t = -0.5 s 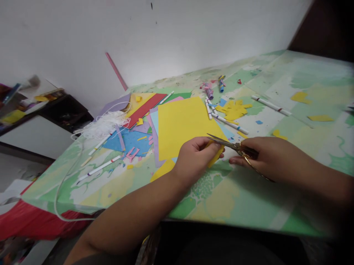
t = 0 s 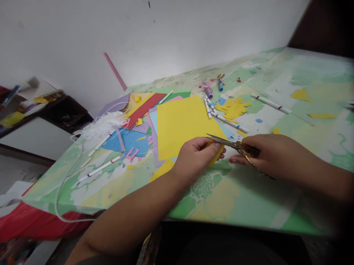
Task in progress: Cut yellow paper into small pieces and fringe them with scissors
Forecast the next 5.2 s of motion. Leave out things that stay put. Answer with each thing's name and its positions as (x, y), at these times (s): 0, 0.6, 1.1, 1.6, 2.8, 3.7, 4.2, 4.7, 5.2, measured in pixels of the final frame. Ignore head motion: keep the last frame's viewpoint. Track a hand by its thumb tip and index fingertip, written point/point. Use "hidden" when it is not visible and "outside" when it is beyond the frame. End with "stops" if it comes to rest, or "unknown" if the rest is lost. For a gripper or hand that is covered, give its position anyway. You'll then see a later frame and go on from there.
gold-handled scissors: (237, 146) (238, 146) (239, 147) (239, 147) (241, 147) (238, 150) (240, 148) (243, 145) (240, 152)
small yellow paper strip: (216, 152) (213, 147) (216, 150) (216, 150) (216, 153) (216, 155) (215, 153) (205, 141) (206, 140)
left hand: (224, 142)/(224, 147) (219, 140)/(222, 145) (223, 143)/(225, 148) (224, 143)/(226, 145) (225, 141)/(225, 146) (222, 145)/(224, 152) (224, 144)/(224, 148) (213, 133)/(213, 144) (216, 137)/(218, 150)
right hand: (229, 158)/(252, 159) (229, 160)/(251, 159) (229, 162)/(252, 161) (229, 163)/(252, 161) (231, 165)/(255, 163) (230, 167)/(251, 165) (230, 165)/(256, 164) (233, 155)/(246, 159) (230, 163)/(246, 167)

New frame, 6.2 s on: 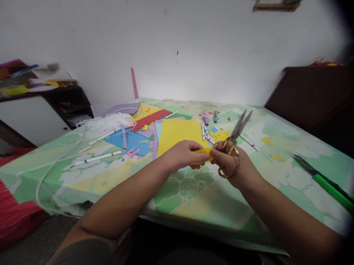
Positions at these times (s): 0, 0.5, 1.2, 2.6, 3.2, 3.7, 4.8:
gold-handled scissors: (232, 140) (238, 142) (214, 158) (211, 160) (211, 162) stops
small yellow paper strip: (204, 152) (204, 143) (201, 139) (200, 141) (198, 142) (198, 142) (195, 139)
left hand: (211, 155)/(207, 160) (210, 143)/(207, 151) (209, 142)/(207, 146) (208, 142)/(205, 150) (208, 144)/(205, 151) (208, 144)/(205, 152) (203, 140)/(202, 148)
right hand: (211, 149)/(218, 149) (221, 144)/(223, 151) (203, 160)/(205, 167) (198, 161)/(203, 165) (200, 163)/(200, 166) (202, 164)/(199, 167) (202, 168)/(202, 172)

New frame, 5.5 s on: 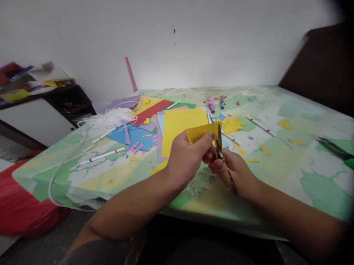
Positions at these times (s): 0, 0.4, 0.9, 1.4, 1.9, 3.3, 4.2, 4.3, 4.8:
gold-handled scissors: (221, 154) (222, 154) (222, 155) (222, 156) (222, 154) (229, 143) (221, 152) stops
small yellow paper strip: (203, 132) (206, 135) (204, 134) (206, 135) (206, 135) (195, 130) (197, 131) stops
left hand: (214, 132)/(211, 144) (217, 135)/(214, 147) (215, 134)/(212, 147) (217, 136)/(213, 150) (218, 136)/(213, 148) (208, 128)/(202, 127) (211, 131)/(199, 121) (210, 131)/(198, 120) (210, 132)/(202, 120)
right hand: (214, 161)/(209, 162) (218, 162)/(211, 164) (218, 165)/(209, 164) (220, 167)/(211, 166) (217, 164)/(211, 166) (237, 151)/(214, 161) (209, 156)/(218, 164) (207, 157)/(219, 164) (208, 156)/(222, 162)

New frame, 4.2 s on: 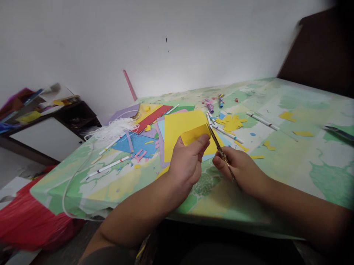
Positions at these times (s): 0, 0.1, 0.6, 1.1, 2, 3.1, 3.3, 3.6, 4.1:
gold-handled scissors: (221, 152) (221, 153) (221, 150) (220, 151) (219, 153) (245, 129) (244, 131) (226, 150) (224, 153)
small yellow paper strip: (195, 134) (195, 134) (196, 135) (196, 136) (196, 136) (205, 139) (206, 137) (196, 127) (206, 135)
left hand: (208, 133)/(196, 124) (207, 133)/(195, 123) (207, 134)/(199, 122) (209, 135)/(200, 124) (209, 137)/(199, 131) (209, 137)/(207, 137) (209, 136)/(207, 136) (204, 128)/(197, 127) (215, 139)/(211, 138)
right hand: (209, 157)/(220, 165) (208, 158)/(221, 164) (210, 158)/(224, 162) (208, 160)/(223, 164) (208, 161)/(220, 164) (230, 132)/(223, 141) (229, 135)/(229, 144) (212, 153)/(220, 158) (210, 156)/(216, 159)

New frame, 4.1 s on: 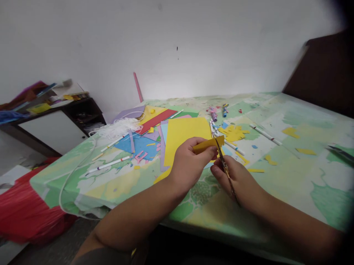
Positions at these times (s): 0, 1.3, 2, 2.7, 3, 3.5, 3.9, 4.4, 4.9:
gold-handled scissors: (224, 163) (222, 166) (222, 163) (220, 165) (221, 165) (220, 165) (219, 164) (218, 166) (228, 154)
small yellow paper strip: (209, 144) (207, 145) (207, 143) (204, 140) (207, 142) (207, 142) (206, 140) (204, 141) (197, 135)
left hand: (216, 149)/(212, 148) (215, 150)/(212, 152) (218, 147)/(216, 148) (214, 144)/(213, 148) (217, 146)/(216, 150) (217, 145)/(215, 150) (216, 143)/(215, 147) (213, 143)/(213, 149) (203, 139)/(201, 139)
right hand: (210, 165)/(216, 169) (209, 167)/(217, 173) (209, 166)/(216, 173) (210, 169)/(214, 176) (211, 167)/(212, 174) (211, 168)/(208, 173) (211, 170)/(214, 176) (206, 168)/(214, 175) (221, 158)/(219, 171)

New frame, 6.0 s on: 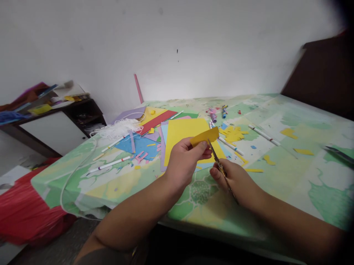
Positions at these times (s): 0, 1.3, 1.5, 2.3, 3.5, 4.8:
small yellow paper strip: (205, 137) (211, 140) (212, 139) (212, 139) (215, 144) (212, 139)
left hand: (209, 141)/(207, 143) (214, 145)/(212, 150) (213, 143)/(211, 150) (210, 142)/(209, 152) (215, 148)/(213, 158) (209, 141)/(209, 156)
right hand: (206, 169)/(218, 176) (212, 165)/(218, 174) (213, 164)/(219, 174) (211, 171)/(211, 173) (214, 169)/(212, 172) (212, 171)/(212, 174)

